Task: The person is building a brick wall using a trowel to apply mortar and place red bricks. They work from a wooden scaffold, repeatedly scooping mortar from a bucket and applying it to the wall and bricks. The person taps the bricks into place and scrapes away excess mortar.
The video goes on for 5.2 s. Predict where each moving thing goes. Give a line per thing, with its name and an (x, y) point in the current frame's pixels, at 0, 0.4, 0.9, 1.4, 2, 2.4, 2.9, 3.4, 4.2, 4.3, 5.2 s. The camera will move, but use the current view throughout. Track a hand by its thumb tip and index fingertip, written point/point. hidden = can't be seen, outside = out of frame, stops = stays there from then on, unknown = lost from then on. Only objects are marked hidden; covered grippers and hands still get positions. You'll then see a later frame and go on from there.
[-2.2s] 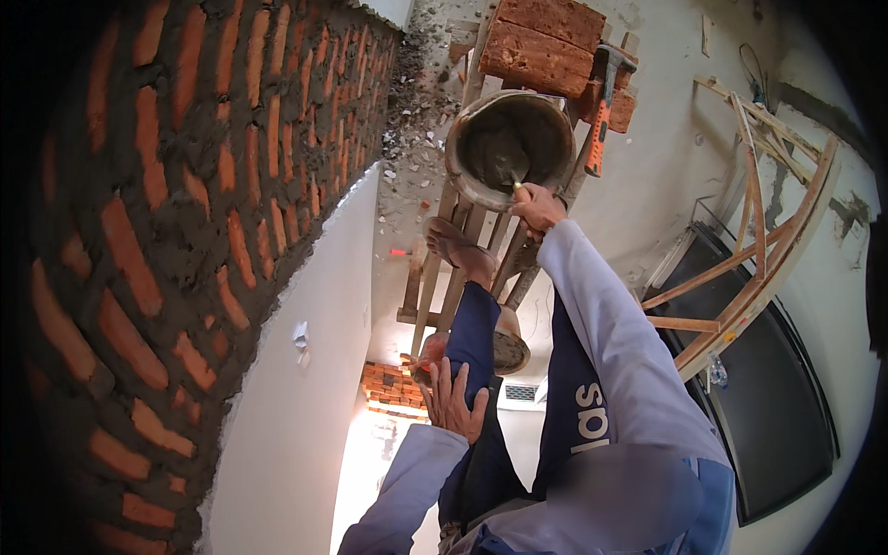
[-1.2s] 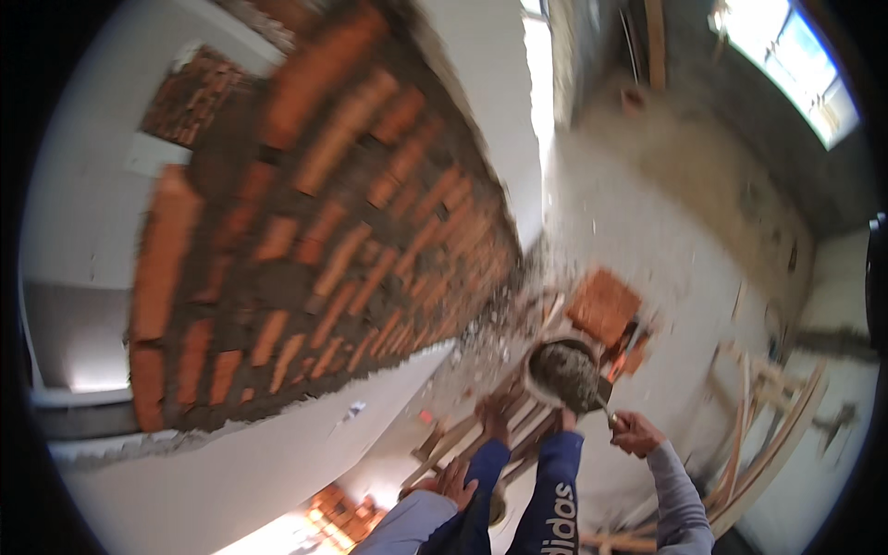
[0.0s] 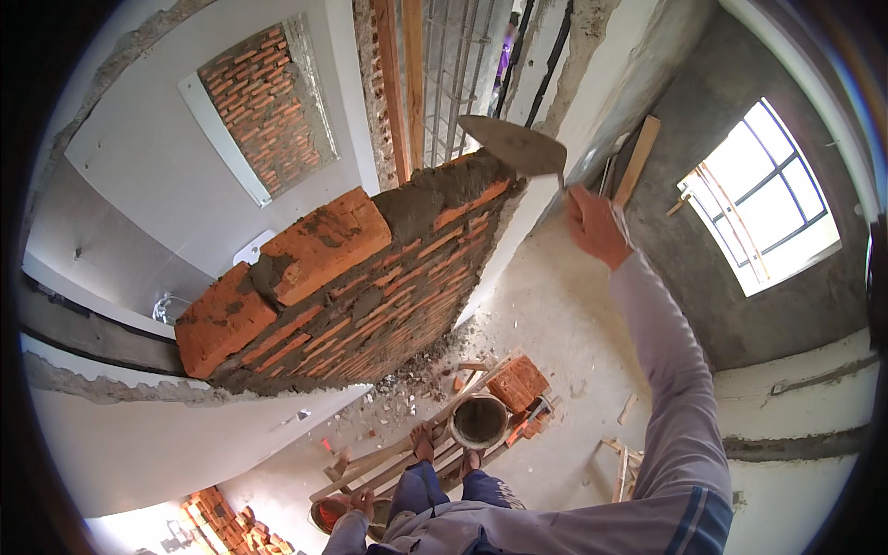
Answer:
pointed steel trowel with wooden handle: (538, 155) (513, 209) (485, 149) (532, 213) (501, 422) (481, 427) (473, 435) (487, 436) (471, 167) (464, 162) (528, 167)
left hand: (369, 491)/(366, 492) (361, 484)/(360, 485) (374, 468)/(370, 474) (387, 483)/(384, 481) (424, 502)/(418, 481) (424, 509)/(418, 491) (420, 511)/(418, 493) (419, 495)/(407, 479) (355, 485)/(351, 473) (354, 487)/(350, 475) (261, 441)/(231, 439)
right hand: (573, 214)/(576, 206) (532, 244)/(543, 246) (532, 176)/(526, 162) (586, 267)/(584, 247) (507, 427)/(510, 425) (478, 442)/(481, 441) (470, 459)/(473, 457) (488, 466)/(495, 466) (461, 201)/(447, 195) (455, 202)/(441, 196) (554, 231)/(558, 207)

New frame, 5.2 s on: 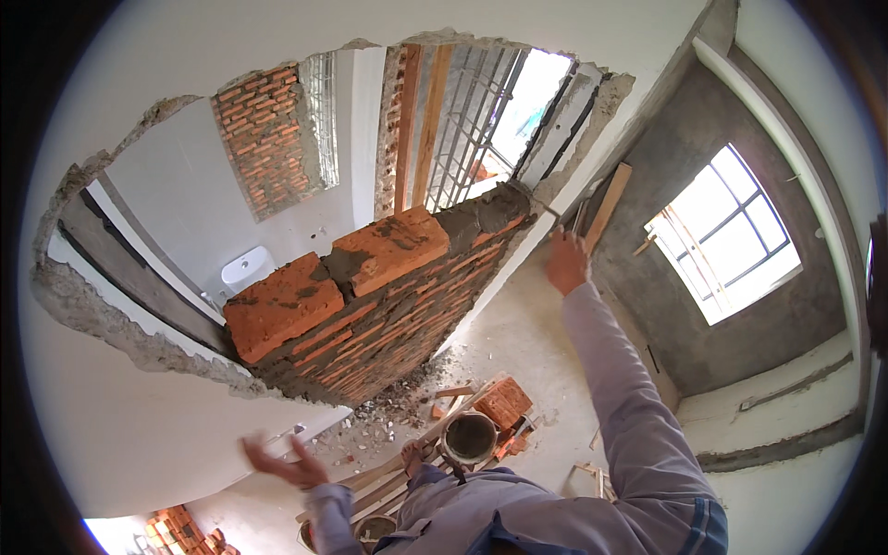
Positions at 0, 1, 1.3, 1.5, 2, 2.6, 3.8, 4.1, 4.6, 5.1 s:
pointed steel trowel with wooden handle: (537, 203) (517, 215) (535, 198) (520, 206) (487, 236) (493, 253) (487, 183) (450, 196) (478, 265) (500, 395)
left hand: (292, 438)/(258, 437) (151, 354)/(85, 386) (152, 357)/(85, 387) (153, 358)/(85, 386) (149, 357)/(82, 385) (126, 355)/(69, 384) (151, 352)/(80, 378) (149, 349)/(79, 377) (137, 347)/(72, 375) (327, 484)/(311, 471)
right hand: (555, 252)/(559, 234) (530, 282)/(535, 254) (545, 259)/(551, 232) (534, 267)/(538, 238) (508, 297)/(509, 267) (498, 283)/(503, 281) (508, 201)/(509, 199) (492, 208)/(492, 205) (499, 300)/(501, 296) (504, 426)/(510, 425)

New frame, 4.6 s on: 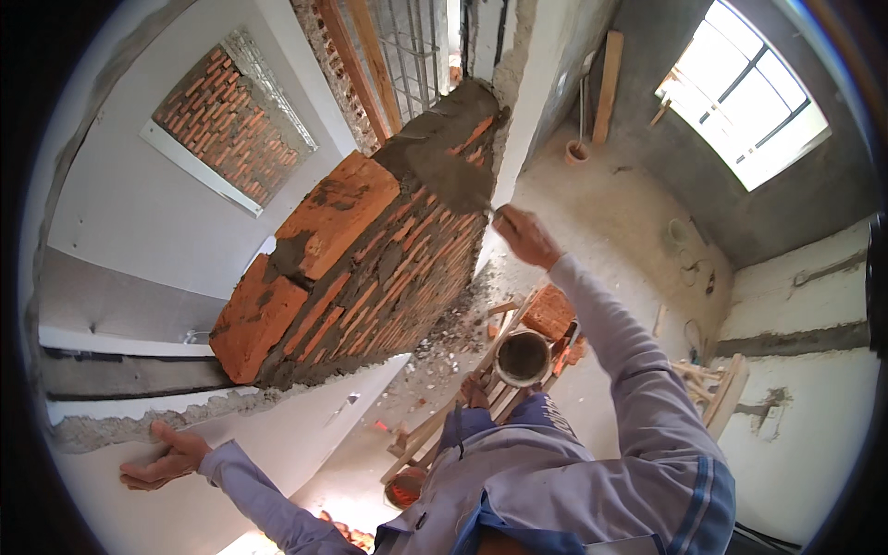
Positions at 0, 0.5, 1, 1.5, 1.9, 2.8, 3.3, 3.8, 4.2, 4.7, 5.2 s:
pointed steel trowel with wooden handle: (463, 187) (539, 316) (540, 357) (529, 366) (515, 374) (509, 127) (511, 128) (447, 172) (449, 188) (520, 106) (558, 325)
left hand: (152, 416)/(120, 463) (384, 450)/(367, 441) (495, 460)/(476, 436) (495, 455)/(483, 441) (500, 456)/(487, 442) (454, 431)/(439, 425) (447, 439)/(437, 435) (446, 415)/(443, 414) (441, 420)/(436, 418) (437, 418)/(432, 417) (422, 405)/(413, 396)
right hand: (498, 221)/(501, 214) (549, 349)/(555, 347) (540, 383)/(542, 376) (529, 379)/(532, 381) (516, 391)/(518, 393) (563, 168)/(569, 157) (538, 169)/(548, 177) (489, 170)/(493, 196) (483, 176)/(500, 196) (554, 120)/(568, 133) (557, 364)/(563, 359)

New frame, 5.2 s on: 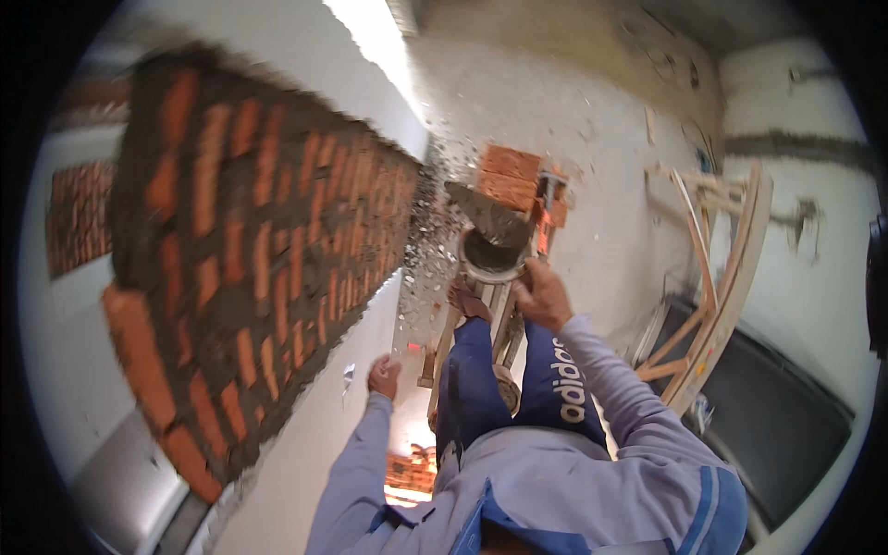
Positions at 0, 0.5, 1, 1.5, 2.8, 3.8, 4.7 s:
pointed steel trowel with wooden handle: (501, 226) (491, 275) (487, 277) (560, 264) (505, 72) (610, 281) hidden
red clay brick: (505, 189) (510, 193) (509, 197) (483, 213) (197, 378) (106, 174) (83, 220)
left hand: (400, 364)/(389, 356) (487, 192)/(463, 177) (492, 197)/(484, 206) (471, 234)/(457, 241) (262, 359)/(169, 227) (139, 177)/(113, 138) (151, 213)/(119, 196)
right hand: (518, 281)/(525, 271) (487, 309)/(493, 306) (483, 307)/(488, 309) (541, 277)/(528, 279) (475, 186)/(449, 163) (597, 333)/(598, 326) (52, 209)/(69, 165)

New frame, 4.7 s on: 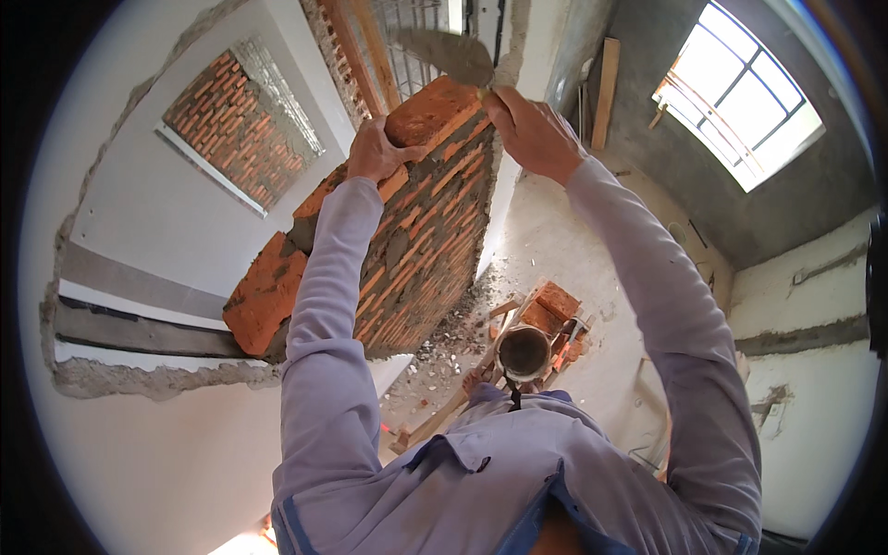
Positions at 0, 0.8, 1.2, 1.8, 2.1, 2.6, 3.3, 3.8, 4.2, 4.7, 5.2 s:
pointed steel trowel with wooden handle: (462, 60) (434, 79) (435, 71) (441, 82) (430, 82) (420, 89) (438, 93) (452, 84) hidden hidden hidden
left hand: (424, 156)/(393, 125) (428, 155)/(390, 122) (428, 158)/(384, 119) (426, 153)/(373, 121) (431, 155)/(372, 125) (379, 128)/(357, 116) (429, 157)/(386, 118) (427, 154)/(386, 119) (428, 155)/(387, 119) (420, 159)/(380, 123) (425, 159)/(379, 124)
right hand: (498, 109)/(497, 104) (462, 98)/(471, 106) (465, 86)/(467, 84) (466, 90)/(466, 86) (459, 99)/(458, 93) (434, 109)/(431, 98) (465, 85)/(462, 82) (483, 86)/(472, 77) (474, 82)/(469, 76) (470, 96)/(475, 103) (470, 96)/(465, 101)

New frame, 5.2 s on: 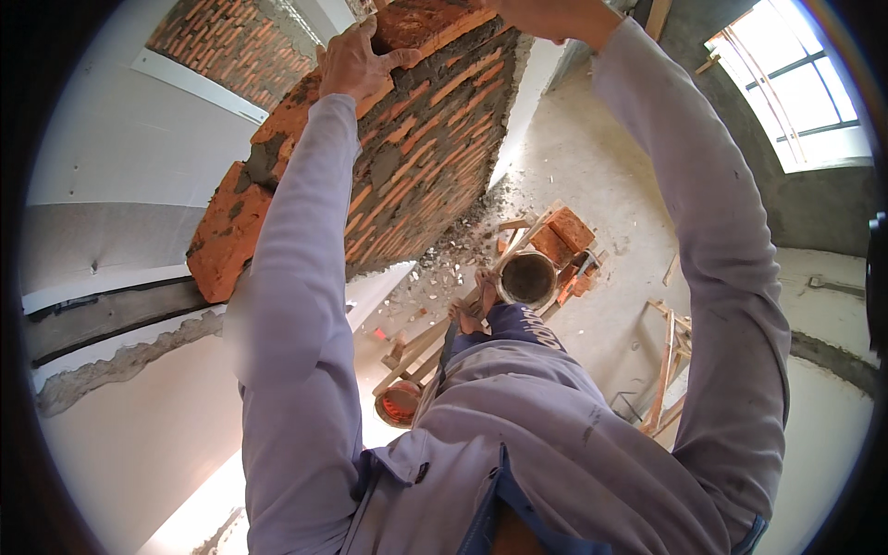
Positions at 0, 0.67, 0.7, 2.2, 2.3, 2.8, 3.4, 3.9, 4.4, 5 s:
pointed steel trowel with wooden handle: hidden (553, 78) (539, 78) (388, 155) (379, 181) (308, 204) (404, 48) outside outside outside
left hand: (423, 63)/(368, 22) (413, 50)/(399, 20) (413, 52)/(402, 23) (270, 370)/(292, 349) (285, 370)/(305, 354) (364, 371)/(379, 368) (363, 388)/(374, 384) (150, 428)/(125, 427) (73, 329)/(48, 373) (82, 370)/(72, 401)
right hand: outside (508, 129)/(514, 122) (497, 131)/(503, 124) (331, 226)/(338, 216) (346, 243)/(346, 236) (369, 253)/(353, 264) (426, 119)/(445, 119) (493, 52)/(495, 30) outside outside

